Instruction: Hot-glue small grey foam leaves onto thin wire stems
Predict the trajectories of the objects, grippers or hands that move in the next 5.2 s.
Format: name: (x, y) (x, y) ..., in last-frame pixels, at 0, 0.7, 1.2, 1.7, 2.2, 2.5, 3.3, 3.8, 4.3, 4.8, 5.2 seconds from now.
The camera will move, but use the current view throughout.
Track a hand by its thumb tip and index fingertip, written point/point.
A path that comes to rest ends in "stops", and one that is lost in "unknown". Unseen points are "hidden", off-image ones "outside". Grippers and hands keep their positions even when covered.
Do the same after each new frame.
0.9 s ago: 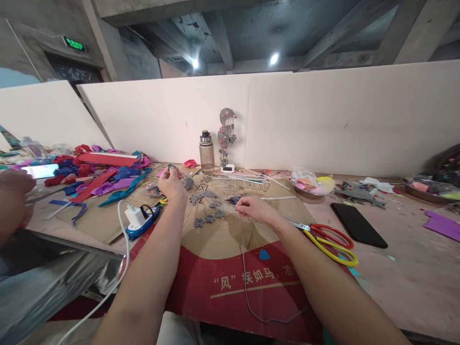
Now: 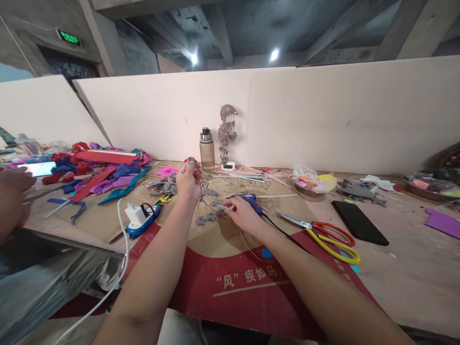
scissors with red and yellow handles: (321, 235) (321, 235) (310, 233) (318, 222) (252, 191) (245, 177) (247, 181) (248, 184) (246, 192) stops
grey foam leaf piece on a thin stem: (191, 161) (211, 168) (214, 171) (215, 170) (219, 170) (229, 175) (236, 179) (222, 169) (214, 166) stops
left hand: (195, 159)/(195, 165) (214, 168)/(213, 171) (218, 170)/(214, 176) (219, 171)/(217, 174) (222, 172)/(220, 176) (232, 177)/(229, 181) (239, 182)/(236, 187) (224, 171)/(221, 177) (217, 166)/(215, 171) stops
right hand: (227, 210)/(224, 207) (275, 200)/(270, 202) (317, 232)/(310, 230) (321, 226)/(315, 211) (247, 198)/(248, 188) (235, 182)/(244, 172) (237, 183)/(245, 175) (244, 181)/(242, 185) (244, 191)/(240, 198) stops

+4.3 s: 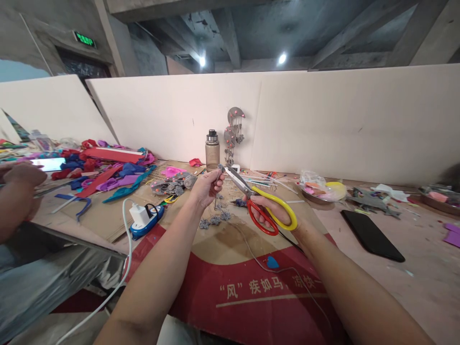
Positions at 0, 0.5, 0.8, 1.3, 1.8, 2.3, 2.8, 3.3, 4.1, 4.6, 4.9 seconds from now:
right hand: (251, 196)/(246, 203) (250, 198)/(246, 202) (250, 198)/(244, 204) (249, 198)/(243, 205) (249, 198)/(244, 206) (249, 197)/(244, 205) (247, 199)/(244, 206) (245, 200)/(253, 211) (248, 196)/(242, 205) (249, 197)/(244, 206) (249, 197)/(248, 209)

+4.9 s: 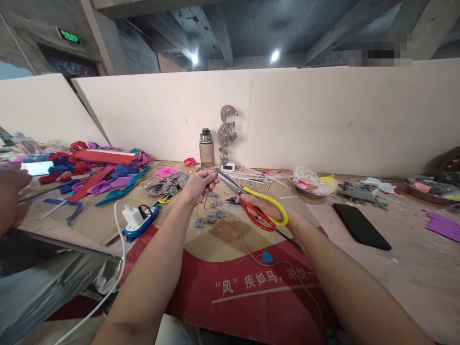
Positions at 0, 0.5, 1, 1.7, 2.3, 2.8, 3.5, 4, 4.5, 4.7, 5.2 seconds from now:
scissors with red and yellow handles: (252, 198) (254, 207) (258, 221) (264, 244) stops
blue hot glue gun: (234, 200) (234, 200) (234, 200) (234, 200) (234, 200) (234, 200) (234, 200) (248, 202) (252, 193) (267, 171) (257, 176)
grey foam leaf piece on a thin stem: (216, 171) (212, 171) (225, 175) (251, 182) (257, 182) (250, 191) (240, 190) (237, 184) (252, 224) (254, 209) (225, 178)
left hand: (221, 173)/(217, 180) (214, 172)/(210, 177) (226, 178)/(223, 181) (245, 196)/(244, 197) (253, 201)/(251, 207) (249, 198)/(245, 188) (242, 189)/(238, 191) (241, 189)/(236, 191) (248, 227)/(250, 228) (251, 215)/(249, 215) (225, 178)/(223, 181)
right hand: (242, 195)/(241, 206) (241, 207)/(250, 214) unknown

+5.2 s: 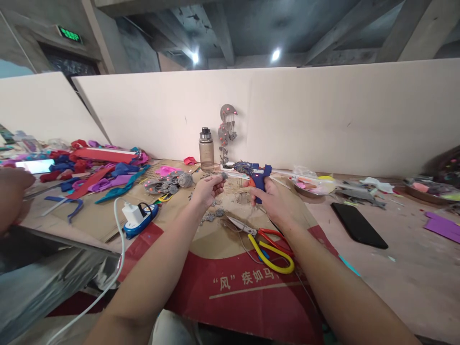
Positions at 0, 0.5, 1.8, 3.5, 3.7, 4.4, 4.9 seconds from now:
scissors with red and yellow handles: (262, 241) (262, 241) (262, 241) (256, 240) (264, 235) (287, 224) (333, 222)
blue hot glue gun: (255, 174) (249, 177) (250, 179) (262, 195) stops
grey foam leaf piece on a thin stem: (224, 176) (221, 173) (220, 173) (258, 212) (244, 188) (259, 218) (238, 238)
left hand: (225, 177)/(223, 180) (221, 176)/(220, 178) (220, 175)/(219, 177) (258, 214)/(253, 212) (244, 191)/(241, 191) (256, 220)/(254, 219) (238, 237)/(240, 229)
right hand: (252, 188)/(251, 183) (246, 191)/(247, 188) (247, 192)/(247, 187) (267, 244)/(256, 228) (280, 242)/(264, 224) (300, 232)/(289, 215) (327, 223)/(317, 208)

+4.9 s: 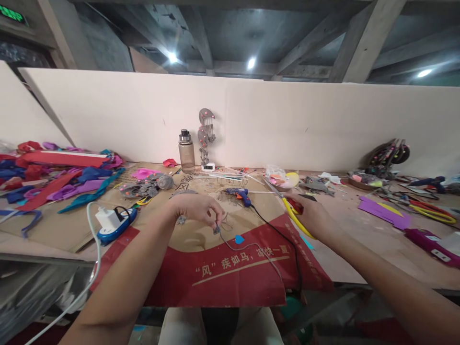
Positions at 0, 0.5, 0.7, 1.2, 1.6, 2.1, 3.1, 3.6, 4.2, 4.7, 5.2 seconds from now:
scissors with red and yellow handles: (291, 208) (245, 189) (251, 182) (255, 189) (248, 192) (257, 187) (249, 190) stops
grey foam leaf piece on a thin stem: (216, 229) (225, 195) (229, 182) (237, 166) (232, 170) (237, 175) (235, 172) (232, 174) stops
right hand: (289, 210)/(282, 198) (234, 189)/(234, 182) (240, 178)/(239, 178) (246, 185)/(241, 189) (238, 193)/(235, 195) (244, 185)/(246, 183) (240, 191)/(238, 190) (238, 194)/(235, 196) (237, 195)/(236, 197) (240, 191)/(237, 197) (239, 192)/(240, 199)

